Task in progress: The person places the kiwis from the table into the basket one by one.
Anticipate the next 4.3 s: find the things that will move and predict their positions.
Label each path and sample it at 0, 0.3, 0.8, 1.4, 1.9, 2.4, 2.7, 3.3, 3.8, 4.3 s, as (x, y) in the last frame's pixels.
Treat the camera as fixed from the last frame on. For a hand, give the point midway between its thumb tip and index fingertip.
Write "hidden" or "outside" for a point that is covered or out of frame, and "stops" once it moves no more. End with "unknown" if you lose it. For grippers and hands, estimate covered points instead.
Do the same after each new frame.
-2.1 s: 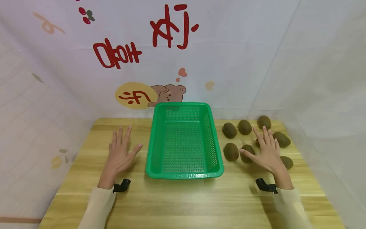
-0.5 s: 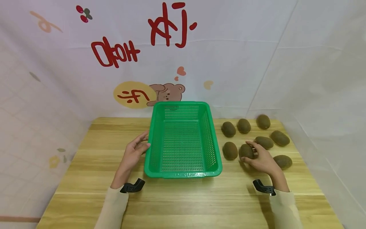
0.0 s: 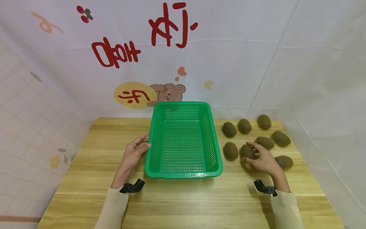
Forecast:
brown kiwi: (247, 153) (247, 153) (250, 150) (248, 146) (241, 144) (231, 141) (226, 140) (212, 140) (205, 143) (179, 154)
right hand: (246, 151) (246, 151) (249, 147) (248, 144) (243, 143) (233, 139) (228, 138) (214, 139) (206, 141) (209, 141)

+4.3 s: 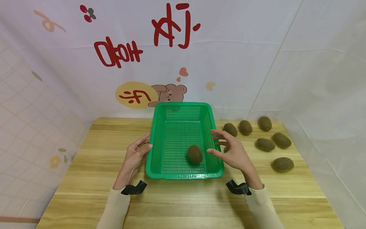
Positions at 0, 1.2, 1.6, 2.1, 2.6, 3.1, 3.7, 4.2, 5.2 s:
brown kiwi: (226, 150) (226, 150) (226, 150) (226, 150) (233, 152) (232, 153) (233, 149) (234, 146) (236, 139)
right hand: (211, 141) (227, 139) (230, 141) (231, 147) (232, 152) (232, 152) (232, 148) (233, 145) (236, 138)

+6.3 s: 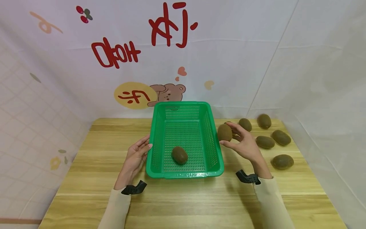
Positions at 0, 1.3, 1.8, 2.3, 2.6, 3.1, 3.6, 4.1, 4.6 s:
brown kiwi: (225, 134) (208, 132) (195, 149) stops
right hand: (225, 133) (207, 132) (207, 133) (215, 130) (223, 129) (235, 131) (248, 133) (265, 136) (278, 143)

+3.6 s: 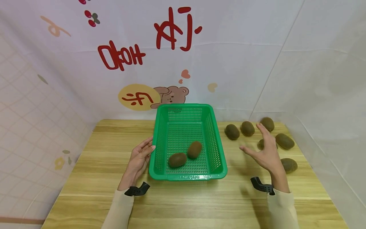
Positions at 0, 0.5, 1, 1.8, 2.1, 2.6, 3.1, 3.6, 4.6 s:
brown kiwi: (288, 165) (288, 165) (288, 165) (288, 165) (287, 164) (283, 160) (281, 155) (274, 151) (258, 146)
right hand: (251, 136) (268, 139) (281, 146) (285, 160) (285, 160) (283, 157) (281, 152) (273, 148) (257, 143)

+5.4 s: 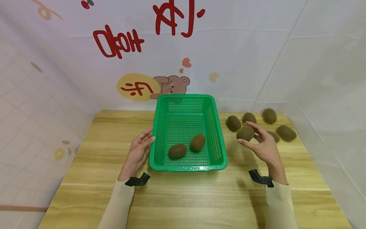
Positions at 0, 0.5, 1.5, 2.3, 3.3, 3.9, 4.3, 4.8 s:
brown kiwi: (245, 134) (237, 128) (217, 127) (205, 156) stops
right hand: (244, 132) (236, 126) (214, 126) (215, 128) (243, 120) (257, 121) (265, 122) (272, 126)

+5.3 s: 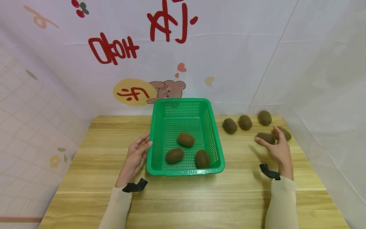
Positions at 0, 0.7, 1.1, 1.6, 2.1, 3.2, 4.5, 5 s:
brown kiwi: (265, 139) (265, 139) (265, 139) (264, 138) (262, 136) (250, 128) (225, 126) (216, 129)
right hand: (269, 133) (268, 137) (268, 137) (268, 137) (266, 135) (255, 128) (229, 126) (220, 129)

